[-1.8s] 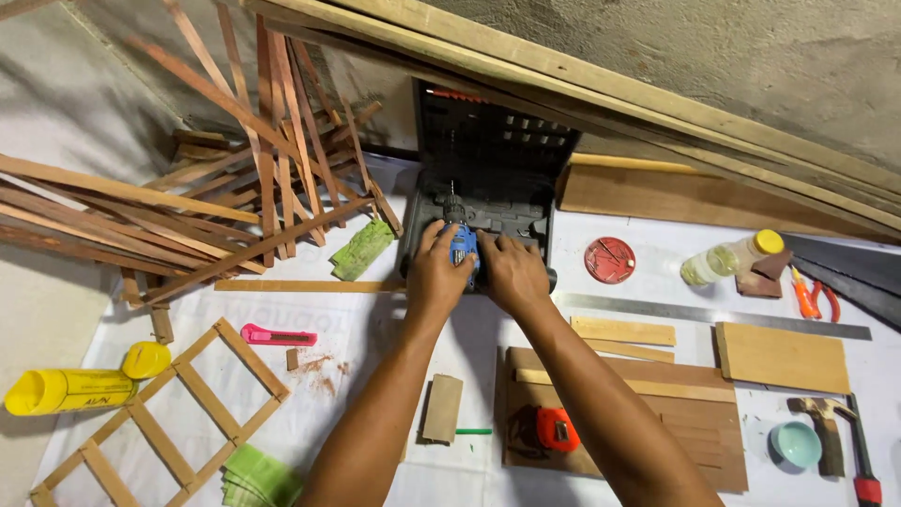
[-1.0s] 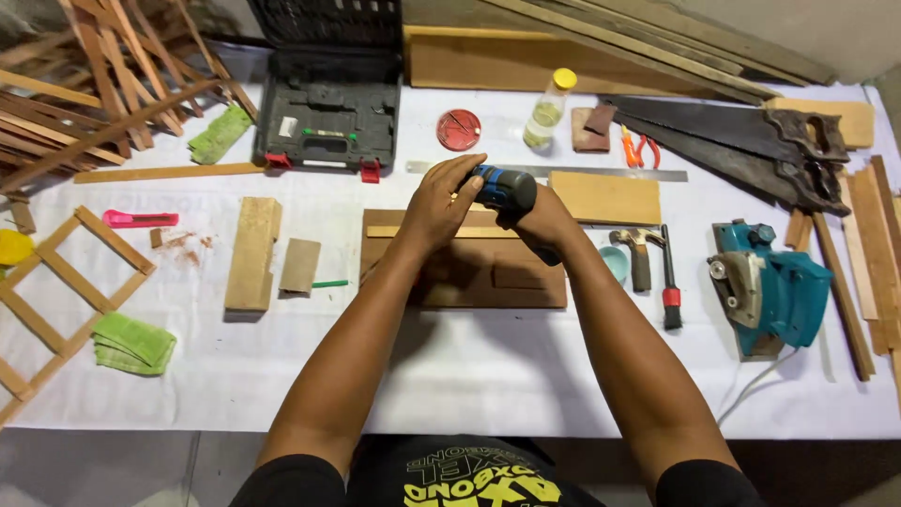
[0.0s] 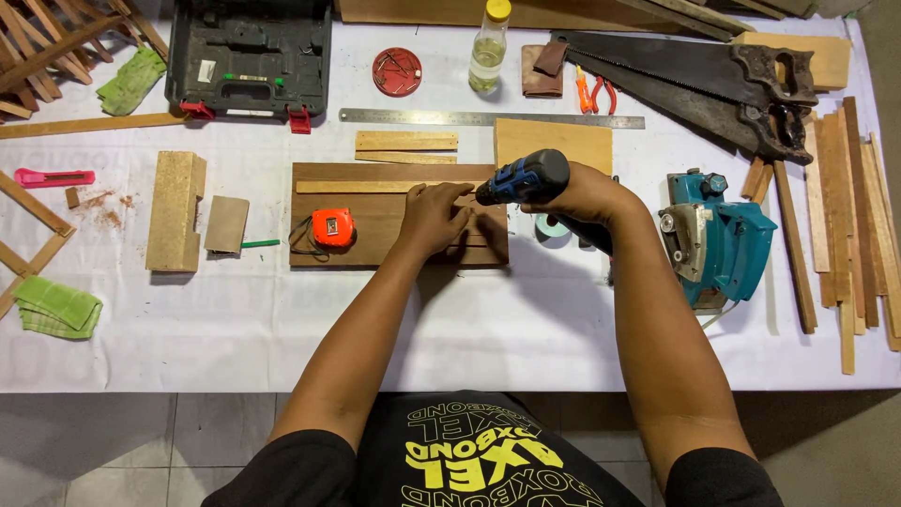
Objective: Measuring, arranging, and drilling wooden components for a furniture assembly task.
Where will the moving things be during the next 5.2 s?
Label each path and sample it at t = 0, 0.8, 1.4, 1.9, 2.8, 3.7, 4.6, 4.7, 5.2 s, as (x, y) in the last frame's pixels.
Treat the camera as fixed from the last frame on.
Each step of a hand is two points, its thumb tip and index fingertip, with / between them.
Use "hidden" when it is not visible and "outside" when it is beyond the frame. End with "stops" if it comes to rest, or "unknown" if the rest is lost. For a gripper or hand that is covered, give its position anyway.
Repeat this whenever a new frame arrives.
blue and black cordless drill: (528, 179) (533, 187) (516, 186) (512, 186) stops
left hand: (471, 213)/(470, 190) (476, 246)/(471, 203) (477, 246)/(479, 213) stops
right hand: (524, 210)/(523, 185) (532, 220)/(534, 198) (519, 217)/(522, 197) (515, 218)/(518, 195) (513, 216)/(511, 189) (506, 211)/(512, 197) (504, 216)/(505, 198) (505, 218)/(508, 198) (511, 215)/(512, 189)

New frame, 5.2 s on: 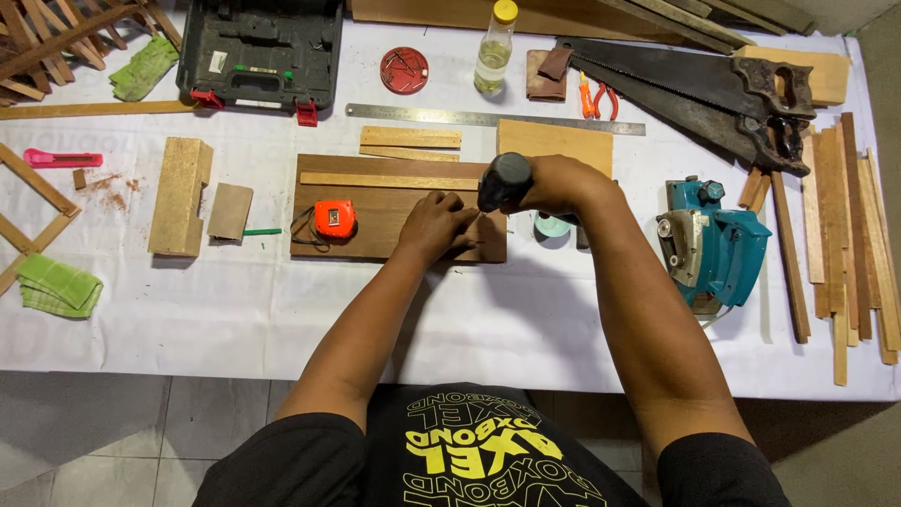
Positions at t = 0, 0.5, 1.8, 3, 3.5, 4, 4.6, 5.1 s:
blue and black cordless drill: (505, 183) (503, 187) (503, 186) (507, 198) (507, 202) (500, 215) stops
left hand: (473, 245)/(477, 212) (472, 242)/(473, 214) (471, 242)/(476, 212) (474, 254)/(477, 231) (474, 252)/(476, 232) (471, 259)/(474, 238) stops
right hand: (508, 214)/(510, 189) (508, 219)/(511, 195) (506, 217)/(509, 191) (512, 232)/(516, 212) (506, 234)/(511, 216) (509, 241)/(502, 224) stops

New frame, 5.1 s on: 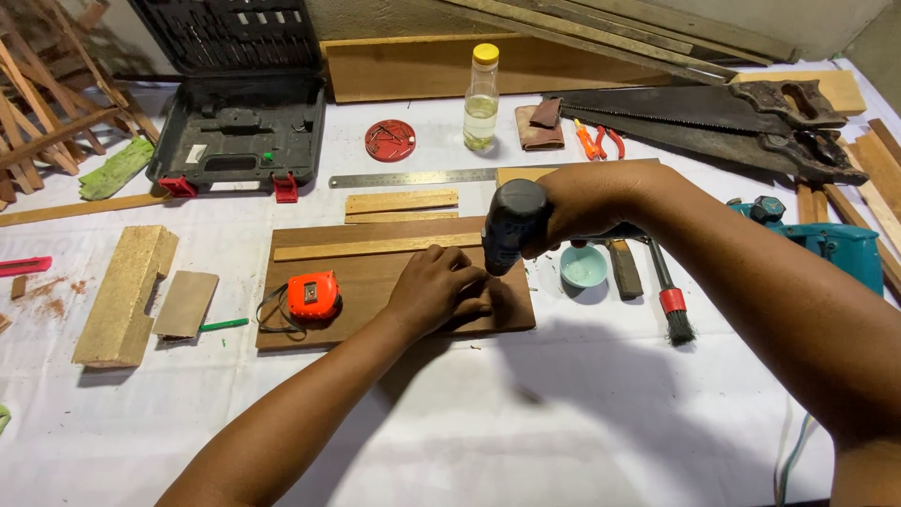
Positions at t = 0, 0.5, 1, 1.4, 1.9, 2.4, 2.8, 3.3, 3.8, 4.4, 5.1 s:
blue and black cordless drill: (514, 223) (517, 224) (531, 211) (524, 227) (517, 235) (509, 231) (512, 231) (512, 234) (514, 237) (523, 210) (527, 222)
right hand: (536, 257)/(523, 244) (530, 259)/(529, 240) (548, 244)/(543, 223) (538, 267)/(534, 241) (532, 273)/(540, 249) (533, 267)/(530, 249) (529, 268)/(533, 247) (528, 270)/(529, 248) (530, 270)/(529, 250) (533, 249)/(519, 222) (539, 266)/(538, 233)

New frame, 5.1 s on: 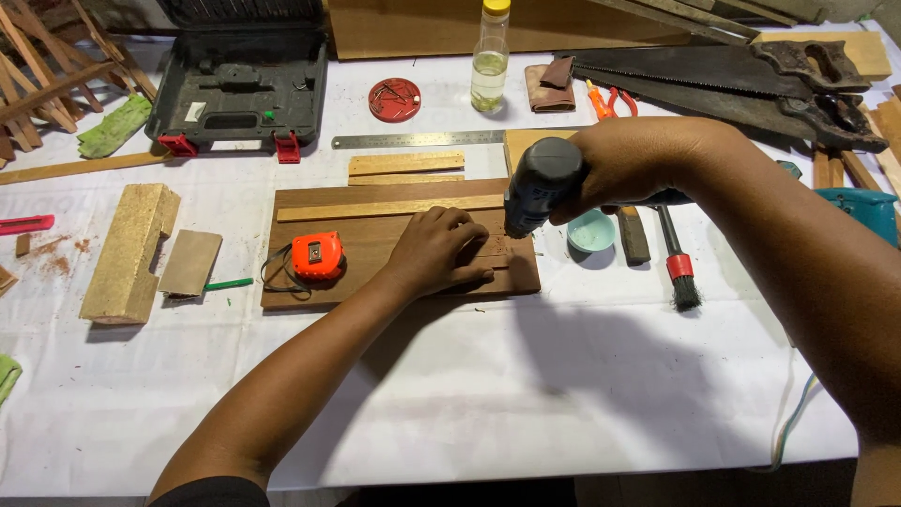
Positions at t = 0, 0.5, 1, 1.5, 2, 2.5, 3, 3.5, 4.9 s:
blue and black cordless drill: (543, 183) (539, 183) (540, 183) (536, 198) (536, 194) (539, 200) (537, 199) (531, 200) (528, 201)
left hand: (490, 276)/(482, 236) (489, 274)/(486, 237) (487, 275)/(481, 239) (479, 253)/(481, 244) (480, 253)/(481, 245) (490, 270)/(481, 251) stops
right hand: (555, 228)/(554, 196) (553, 221)/(557, 196) (555, 224)/(552, 202) (556, 235)/(557, 213) (550, 232)/(552, 209) (553, 239)/(553, 209) (552, 240)/(553, 210) (548, 238)/(554, 211) (548, 238)/(549, 218)

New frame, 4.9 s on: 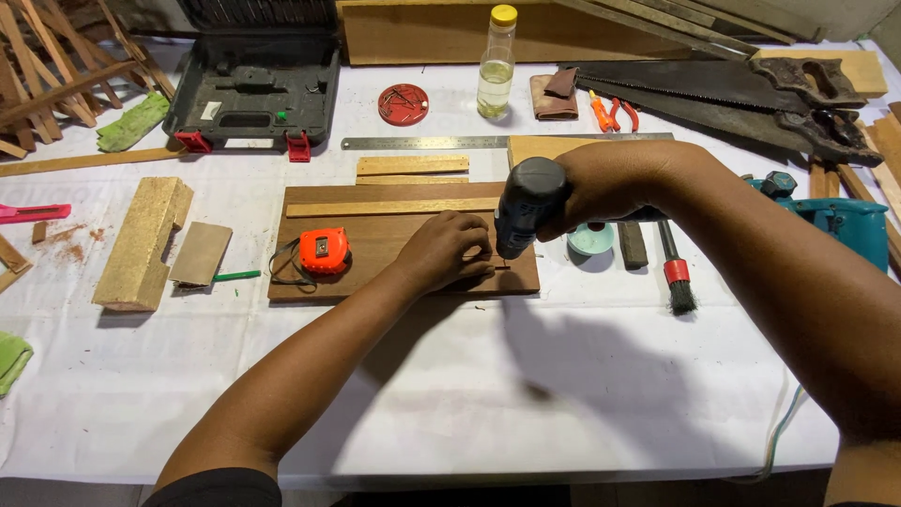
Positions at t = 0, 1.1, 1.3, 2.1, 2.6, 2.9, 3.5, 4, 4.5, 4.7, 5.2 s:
blue and black cordless drill: (531, 203) (530, 205) (542, 170) (490, 175) (478, 172) (478, 174) (477, 176) stops
left hand: (492, 270)/(482, 255) (491, 272)/(480, 255) (491, 272)/(481, 255) (459, 277)/(457, 210) (452, 252)/(458, 224) (458, 264)/(455, 226) (446, 256)/(457, 226) (454, 250)/(457, 224) (451, 250)/(456, 225) stops
right hand: (550, 239)/(551, 220) (549, 239)/(547, 218) (547, 217)/(538, 190) (502, 214)/(504, 196) (493, 210)/(496, 188) (492, 211)/(500, 189) (491, 213)/(497, 191) (496, 212)/(499, 187) (494, 213)/(494, 188) (494, 212)/(493, 189) (488, 216)/(491, 197)

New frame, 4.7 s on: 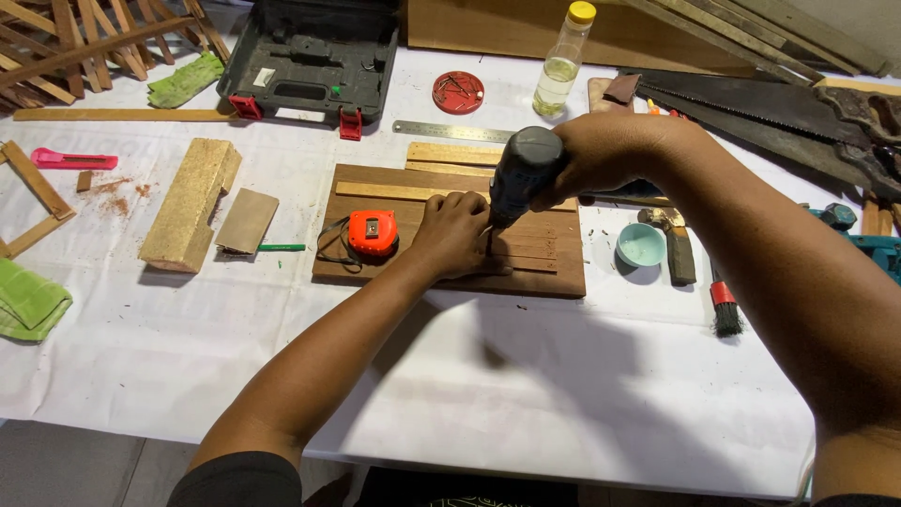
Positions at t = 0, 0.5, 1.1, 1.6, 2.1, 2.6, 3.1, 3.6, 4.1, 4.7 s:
left hand: (485, 241)/(494, 222) (485, 236)/(491, 216) (485, 241)/(493, 218) (482, 246)/(495, 214) (483, 241)/(491, 217) (482, 248)/(494, 218) (489, 230)/(494, 210) (508, 232)/(501, 217) (488, 237)/(490, 224) (490, 238)/(490, 229)

